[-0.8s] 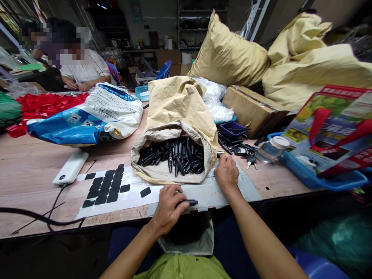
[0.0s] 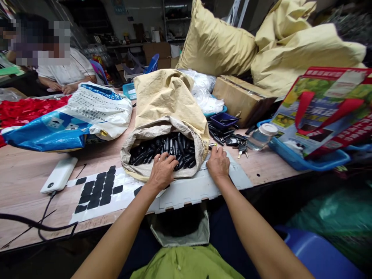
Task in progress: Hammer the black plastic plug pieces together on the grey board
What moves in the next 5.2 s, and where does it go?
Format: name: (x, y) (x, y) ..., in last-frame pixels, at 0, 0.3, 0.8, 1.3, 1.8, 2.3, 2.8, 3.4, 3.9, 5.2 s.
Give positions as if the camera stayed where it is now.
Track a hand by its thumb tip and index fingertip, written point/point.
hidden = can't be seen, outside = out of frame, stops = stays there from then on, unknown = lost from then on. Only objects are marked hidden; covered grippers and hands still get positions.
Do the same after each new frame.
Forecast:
small hammer with black handle: (214, 153) (215, 152) (215, 154) (210, 181) (190, 192) (216, 174) (220, 162) (220, 170) stops
black plastic plug: hidden (174, 174) (178, 183) (177, 184) (176, 183) (177, 184) (178, 182) (179, 182) hidden hidden
left hand: (172, 168)/(180, 166) (176, 177)/(179, 172) (180, 185)/(179, 182) (180, 186)/(179, 182) (179, 185)/(179, 184) (179, 186)/(178, 181) (176, 178)/(178, 184) (177, 180)/(178, 186) (187, 227)/(189, 225) (179, 184)/(176, 182)
right hand: (215, 154)/(214, 151) (214, 154)/(213, 151) (216, 155)/(215, 150) (207, 178)/(205, 171) (189, 191)/(182, 184) (212, 172)/(210, 164) (217, 155)/(217, 151) (213, 147)/(214, 145) stops

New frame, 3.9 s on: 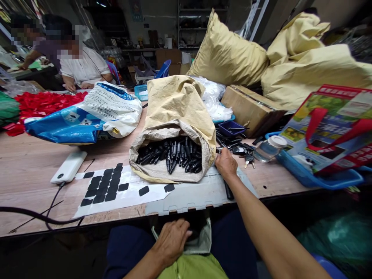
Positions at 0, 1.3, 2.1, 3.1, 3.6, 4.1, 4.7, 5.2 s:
small hammer with black handle: (225, 178) (226, 179) (233, 189) (194, 191) (240, 187) (232, 178) stops
left hand: (188, 233)/(190, 231) (184, 188)/(181, 185) (183, 187)/(180, 184) (183, 187)/(180, 184) (179, 180)/(180, 185) (178, 179)/(178, 187) (180, 183)/(182, 186) (179, 183)/(180, 188)
right hand: (219, 154)/(220, 152) (219, 154)/(221, 152) (229, 162)/(227, 160) (198, 190)/(190, 179) (231, 171)/(227, 164) (192, 178)/(190, 171) (183, 186)/(183, 185) (182, 186)/(185, 189)

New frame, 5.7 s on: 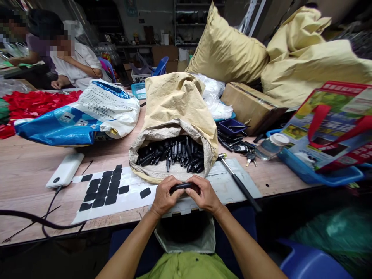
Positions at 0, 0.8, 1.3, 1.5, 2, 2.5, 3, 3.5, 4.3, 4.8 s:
small hammer with black handle: (239, 182) (239, 182) (239, 182) (239, 182) (239, 182) (239, 182) (241, 179) (239, 184) (213, 204) (248, 182)
black plastic plug: (182, 186) (183, 185) (186, 194) (198, 243) hidden hidden hidden hidden hidden hidden
black plastic plug: hidden hidden hidden hidden hidden (164, 171) (186, 187) (185, 187) (183, 188) (183, 185)
left hand: (184, 188)/(183, 187) (184, 186)/(183, 188) (188, 198)/(187, 198) (199, 243)/(198, 242) (195, 203)/(194, 209) (167, 170)/(162, 173) (187, 189)/(184, 186) (186, 190)/(184, 186) (185, 190)/(183, 186) (184, 185)/(184, 185)
right hand: (187, 189)/(186, 188) (187, 185)/(189, 190) (227, 165)/(228, 161) (224, 166)/(226, 163) (225, 166)/(226, 165) (226, 166)/(226, 165) (225, 166)/(226, 164) (228, 174)/(223, 167) (206, 190)/(197, 179) (231, 166)/(228, 161)

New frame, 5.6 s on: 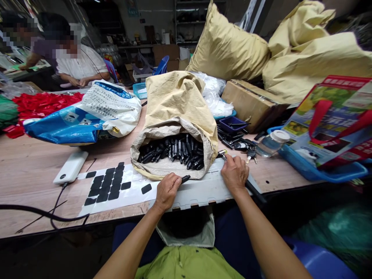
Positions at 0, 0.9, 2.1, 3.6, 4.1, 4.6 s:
right hand: (227, 161)/(226, 156) (189, 183)/(188, 180) (187, 185)/(188, 186) (261, 130)/(254, 132) (222, 156)/(225, 152) (221, 156)/(223, 152)

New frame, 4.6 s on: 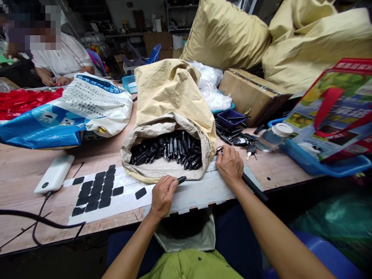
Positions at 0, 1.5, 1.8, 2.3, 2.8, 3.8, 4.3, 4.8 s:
small hammer with black handle: (242, 175) (242, 175) (242, 175) (242, 175) (242, 175) (208, 200) (205, 201) (240, 172)
black plastic plug: (180, 181) (186, 206) (192, 229) hidden hidden hidden hidden hidden
black plastic plug: hidden hidden hidden hidden (174, 163) (182, 185) (181, 184) (184, 185)
left hand: (176, 180)/(179, 186) (187, 209)/(189, 204) (190, 230)/(192, 225) (175, 160)/(177, 161) (177, 165)/(175, 163) (183, 188)/(183, 184) stops
right hand: (220, 153)/(222, 149) (220, 153)/(223, 149) (220, 153)/(222, 149) (221, 154)/(223, 150) (220, 154)/(223, 150) (206, 197)/(200, 189) (204, 200)/(197, 188) (237, 168)/(235, 161)

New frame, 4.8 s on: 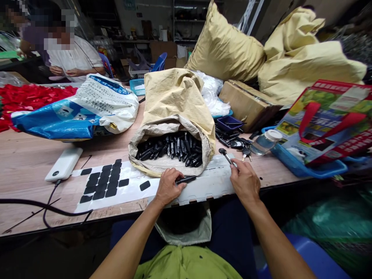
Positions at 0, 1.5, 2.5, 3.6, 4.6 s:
left hand: (185, 182)/(184, 179) (182, 175)/(181, 183) (185, 179)/(184, 177) stops
right hand: (234, 166)/(232, 160) (185, 183)/(185, 176) stops

